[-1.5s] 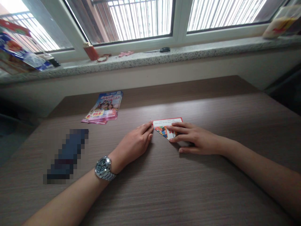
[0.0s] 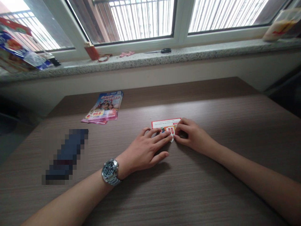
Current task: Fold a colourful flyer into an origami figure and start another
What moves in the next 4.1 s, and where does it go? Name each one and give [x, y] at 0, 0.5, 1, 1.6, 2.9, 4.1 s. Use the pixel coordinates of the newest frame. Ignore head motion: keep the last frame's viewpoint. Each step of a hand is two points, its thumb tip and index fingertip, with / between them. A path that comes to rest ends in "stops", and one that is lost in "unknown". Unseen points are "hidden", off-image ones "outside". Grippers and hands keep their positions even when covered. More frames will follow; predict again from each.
left hand: [169, 155]/[175, 137] [169, 156]/[177, 141] [168, 156]/[174, 143] stops
right hand: [175, 135]/[178, 137] [183, 123]/[186, 125] [183, 124]/[186, 126] [178, 135]/[170, 131] [177, 137]/[170, 132] [180, 151]/[169, 142]

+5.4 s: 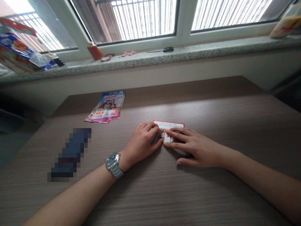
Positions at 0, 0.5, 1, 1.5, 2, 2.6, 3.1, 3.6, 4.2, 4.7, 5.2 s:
folded colourful flyer: [168, 131] [168, 131] [168, 131] [171, 128] [175, 125] [178, 130] [180, 134] [180, 136] stops
left hand: [162, 140]/[161, 136] [158, 133]/[157, 132] [152, 128]/[152, 128] [157, 134]/[158, 133] [170, 154]/[172, 136] [172, 158]/[176, 140] [172, 157]/[174, 138] [173, 158]/[173, 139] [172, 156]/[173, 139] stops

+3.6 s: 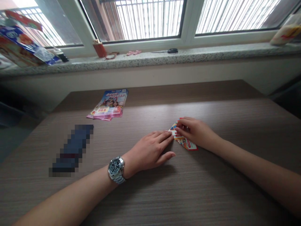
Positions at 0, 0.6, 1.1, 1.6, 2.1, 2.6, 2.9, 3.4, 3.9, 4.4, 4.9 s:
folded colourful flyer: [182, 135] [182, 138] [182, 138] [183, 136] [183, 134] [183, 134] [183, 134] [182, 135] [176, 136] [169, 134] [170, 136]
left hand: [175, 155]/[176, 137] [174, 153]/[175, 138] [174, 153]/[175, 138] [174, 152]/[176, 138] [174, 152]/[176, 138] [174, 152]/[177, 138] [174, 152]/[177, 138] [173, 151]/[176, 138] [169, 146]/[172, 133] [167, 142]/[169, 128] [168, 147]/[172, 134]
right hand: [176, 129]/[179, 132] [170, 129]/[176, 130] [170, 128]/[175, 130] [173, 125]/[178, 127] [177, 119]/[182, 121] [178, 117]/[183, 119] [180, 115]/[184, 119] [182, 129]/[175, 126] [185, 132]/[176, 127] [184, 138]/[176, 136] [182, 145]/[174, 139]

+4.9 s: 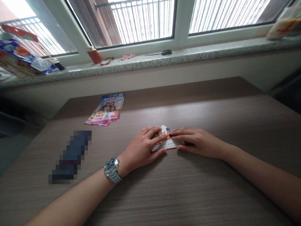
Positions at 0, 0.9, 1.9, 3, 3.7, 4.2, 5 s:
left hand: [165, 150]/[169, 137] [163, 146]/[170, 139] [163, 141]/[167, 135] [162, 145]/[170, 138] [160, 146]/[170, 139] [165, 149]/[170, 138] [164, 149]/[171, 138]
right hand: [179, 148]/[170, 142] [178, 146]/[171, 144] [176, 139]/[172, 138] [177, 146]/[167, 139] [179, 147]/[168, 140] stops

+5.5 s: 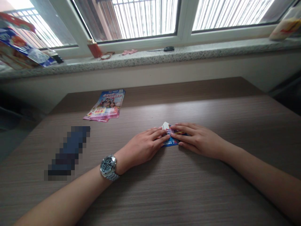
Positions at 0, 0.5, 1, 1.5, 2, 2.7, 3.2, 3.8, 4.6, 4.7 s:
folded colourful flyer: [169, 136] [169, 137] [175, 138] [175, 140] [176, 140] [175, 141] [176, 141] [173, 137] stops
left hand: [162, 145]/[172, 136] [170, 158]/[174, 137] [172, 161]/[175, 143] [172, 160]/[175, 140] [173, 160]/[176, 141] [173, 160]/[175, 141] [173, 159]/[175, 141] [170, 150]/[174, 137] [166, 144]/[171, 137] [165, 144]/[170, 137]
right hand: [180, 143]/[170, 135] [180, 141]/[170, 135] [182, 140]/[172, 135] [182, 140]/[171, 136] [177, 133]/[176, 134] [173, 125]/[175, 127] [173, 121]/[175, 123] [176, 135]/[172, 135] [173, 132]/[173, 133] [173, 134]/[174, 135]

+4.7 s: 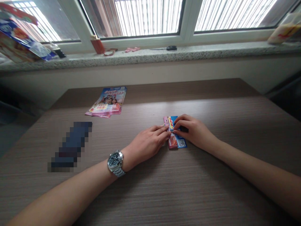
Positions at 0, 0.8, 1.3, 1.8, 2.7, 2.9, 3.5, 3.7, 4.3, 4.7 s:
left hand: [167, 140]/[172, 133] [166, 140]/[171, 133] [168, 141]/[171, 133] [169, 144]/[172, 133] [169, 144]/[173, 134] [169, 144]/[173, 133] [169, 145]/[170, 133] [169, 146]/[169, 130] [168, 146]/[171, 131] [167, 144]/[171, 131]
right hand: [175, 130]/[175, 131] [177, 143]/[177, 140] [178, 146]/[177, 140] [183, 146]/[174, 141] [187, 158]/[178, 154] [186, 151]/[175, 145] [184, 142]/[174, 132] stops

